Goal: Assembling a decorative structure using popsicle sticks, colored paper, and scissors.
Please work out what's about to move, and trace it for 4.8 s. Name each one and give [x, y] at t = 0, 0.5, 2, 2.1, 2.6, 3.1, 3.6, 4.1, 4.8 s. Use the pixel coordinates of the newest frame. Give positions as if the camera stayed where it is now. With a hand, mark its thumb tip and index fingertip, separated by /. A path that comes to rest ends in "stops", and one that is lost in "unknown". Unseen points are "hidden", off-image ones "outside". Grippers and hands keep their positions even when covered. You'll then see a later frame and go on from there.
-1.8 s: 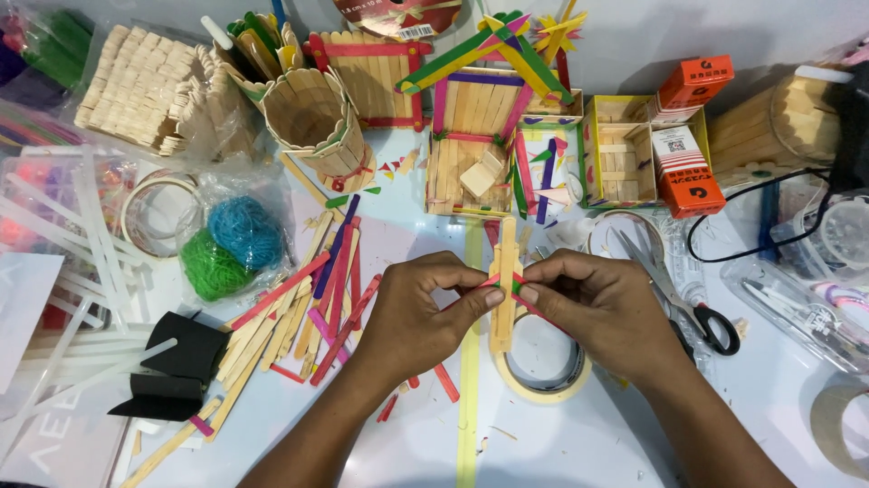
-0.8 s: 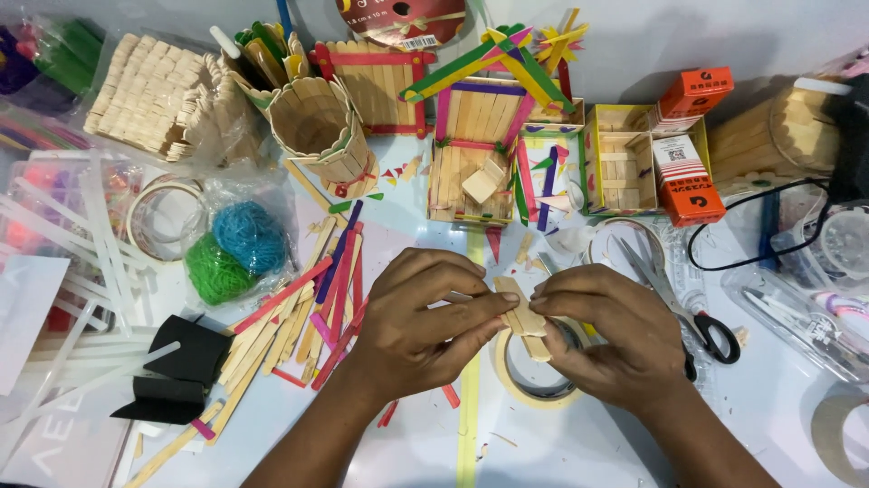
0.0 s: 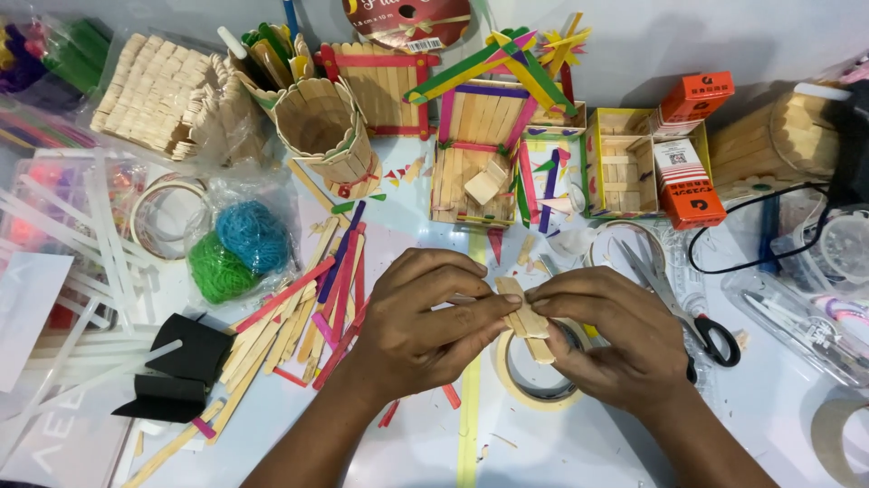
plain wooden layered stick assembly: [525, 320] [515, 306] [499, 305] [490, 301] [470, 306] stops
red and green striped stick wing: hidden [499, 309] [488, 297] [478, 287] [464, 291] [448, 286] [440, 318] stops
red and green striped stick wing: hidden [532, 314] [536, 326] [543, 318] [528, 325] [540, 337] [544, 342] [548, 347] [555, 355]
red popsicle stick: [449, 396] [449, 396] [449, 396] [449, 396] [449, 396] [449, 396] [449, 396] [449, 396] [395, 346]
left hand: [510, 314]/[514, 301] [516, 318]/[504, 314] [492, 314]/[492, 306] [482, 307]/[482, 300] [473, 299]/[466, 306] [457, 288]/[450, 278] [365, 241]/[357, 232] stops
right hand: [540, 327]/[541, 308] [530, 321]/[530, 309] [518, 316]/[515, 303] [526, 312]/[522, 298] [525, 333]/[524, 329] [540, 314]/[541, 304] [539, 312]/[543, 297] [480, 351]/[486, 341] [454, 385]/[459, 390]

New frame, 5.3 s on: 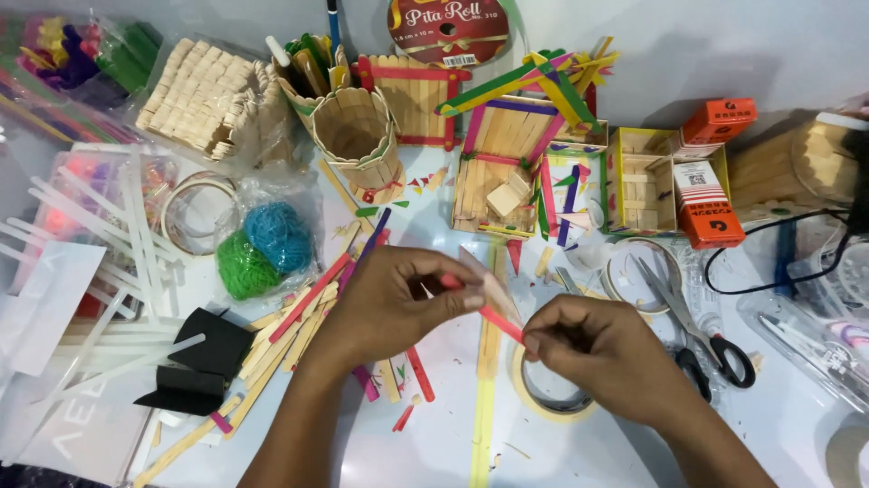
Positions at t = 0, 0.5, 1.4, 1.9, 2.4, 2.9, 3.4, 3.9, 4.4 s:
red and green striped stick wing: [490, 282] [490, 282] [522, 306] [545, 342] [553, 356] stops
red popsicle stick: [482, 308] [504, 280] [463, 204] [511, 292] [425, 314] stops
purple popsicle stick: [373, 237] [373, 237] [373, 237] [373, 237] [373, 237] [373, 237] [373, 237] [361, 227] [421, 209]
left hand: [481, 292]/[484, 284] [455, 263]/[452, 265] [396, 213]/[392, 216] [475, 274]/[466, 275] [431, 258]/[434, 261] [342, 240]/[355, 232] [351, 256]/[360, 263] [348, 253]/[356, 246] [392, 239]/[397, 223]
right hand: [528, 343]/[525, 352] [562, 289]/[554, 283] [535, 323]/[541, 319] [555, 370]/[569, 348] [526, 324]/[521, 314] [561, 308]/[556, 292] [592, 349]/[584, 328] [640, 350]/[629, 324] [718, 375]/[725, 336]

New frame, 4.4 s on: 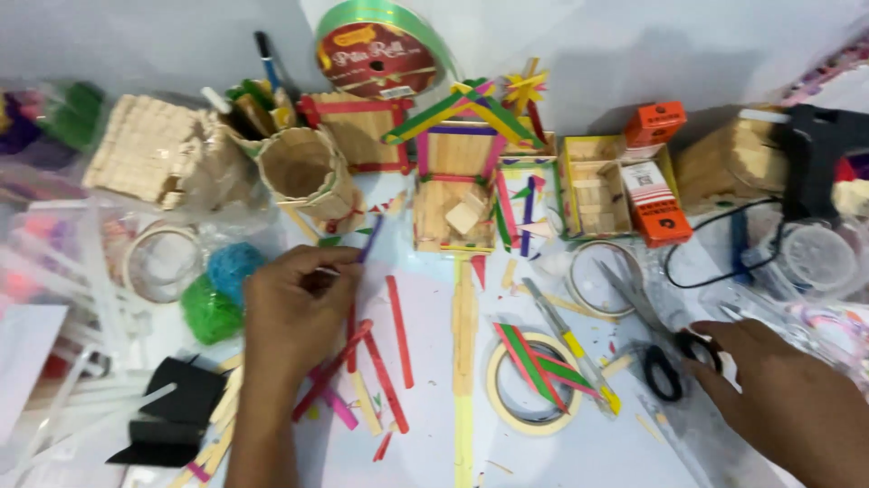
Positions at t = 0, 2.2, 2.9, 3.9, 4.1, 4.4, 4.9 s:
black-handled scissors: [657, 333] [688, 317] [678, 365] stops
short pink stick piece: hidden hidden hidden [429, 301] [456, 310] [486, 343] [518, 371]
purple popsicle stick: [369, 241] [372, 289] stops
left hand: [353, 269]/[357, 253] [308, 315]/[309, 331] [308, 320]/[311, 313] [402, 314]/[412, 306] [397, 328]/[440, 307] [463, 364]/[477, 349] [494, 402]/[515, 379]
right hand: [693, 369]/[696, 328] [709, 348]/[708, 327] [697, 404]/[691, 371] [688, 394]/[699, 358] [658, 410]/[662, 368] [566, 385]/[550, 362] [528, 369]/[526, 371]

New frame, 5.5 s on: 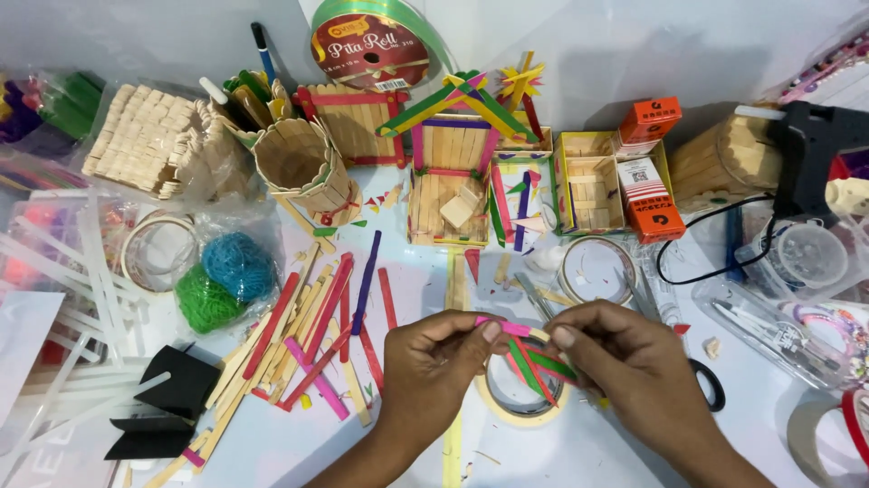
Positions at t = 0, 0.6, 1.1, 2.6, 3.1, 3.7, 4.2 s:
black-handled scissors: [672, 352] [674, 358] [719, 376] [524, 379] stops
short pink stick piece: [508, 328] [445, 294] [453, 307] [485, 333] stops
left hand: [496, 327]/[503, 325] [436, 296]/[443, 298] [449, 306]/[456, 315] [481, 330]/[486, 342] stops
right hand: [557, 337]/[547, 338] [674, 401]/[689, 354] [725, 416]/[723, 382] [524, 441]/[503, 377] [525, 439]/[504, 377] [523, 438]/[509, 375] [525, 435]/[511, 379]

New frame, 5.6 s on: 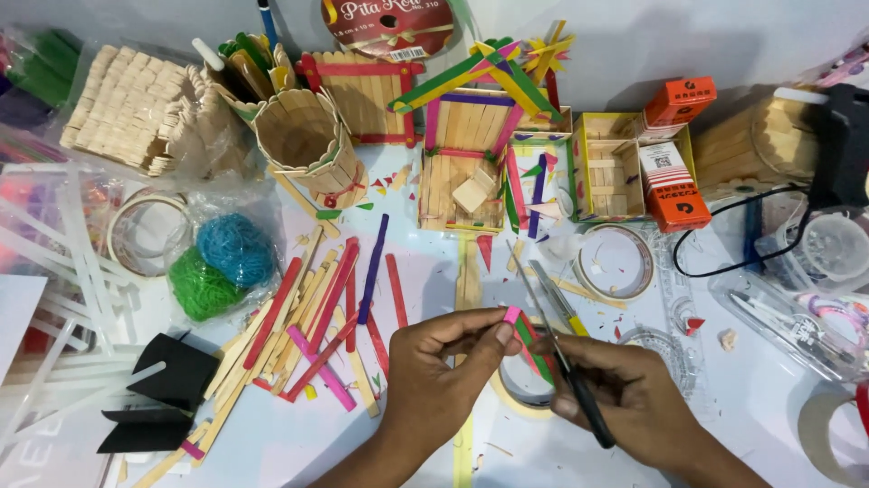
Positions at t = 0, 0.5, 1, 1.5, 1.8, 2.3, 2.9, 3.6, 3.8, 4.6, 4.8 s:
black-handled scissors: [561, 355] [548, 366] [544, 363] [542, 362] [543, 361] [556, 357] [552, 361] [542, 359] stops
right hand: [550, 401]/[533, 344] [537, 411]/[517, 350] [534, 411]/[514, 345] [534, 409]/[514, 347] [532, 409]/[516, 343] [554, 406]/[529, 355] [555, 410]/[530, 355] [548, 415]/[525, 348] [544, 413]/[521, 355] [544, 420]/[523, 355] [538, 414]/[519, 356]

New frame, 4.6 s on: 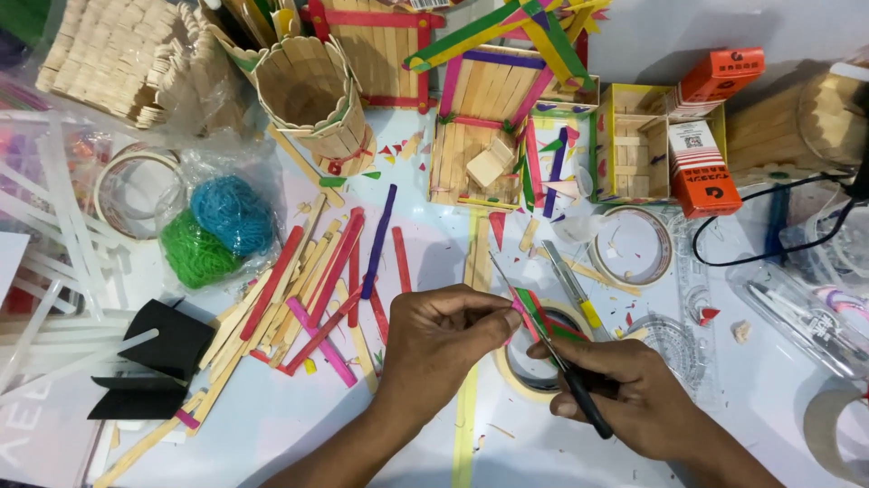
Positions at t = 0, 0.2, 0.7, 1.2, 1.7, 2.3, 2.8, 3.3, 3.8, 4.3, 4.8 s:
plain wooden layered stick assembly: [477, 260] [477, 260] [477, 260] [477, 260] [477, 260] [477, 260] [477, 260] [477, 260] [482, 267] [504, 266] [506, 270]
black-handled scissors: [553, 350] [552, 349] [553, 347] [560, 345] [623, 316] [718, 350] [703, 346] [751, 365] stops
short pink stick piece: [517, 308] [517, 306] [519, 306] [516, 296] [501, 286] [494, 278] [501, 274] [509, 263] [508, 272] [495, 277] [494, 282]
left hand: [519, 316]/[518, 307] [519, 314]/[519, 303] [522, 314]/[522, 306] [520, 310]/[517, 299] [504, 296]/[491, 263] [499, 286]/[475, 251] [483, 270]/[478, 261] [492, 278]/[484, 258] [480, 294]/[473, 266] [512, 302]/[494, 279] [505, 288]/[504, 275]
right hand: [553, 407]/[534, 341] [548, 402]/[530, 341] [550, 405]/[530, 345] [555, 392]/[546, 327] [605, 369]/[601, 311] [716, 397]/[730, 349] [709, 341]/[708, 328] [534, 271]/[530, 278] [532, 280]/[533, 292] [517, 282]/[511, 283] [512, 285]/[514, 294]

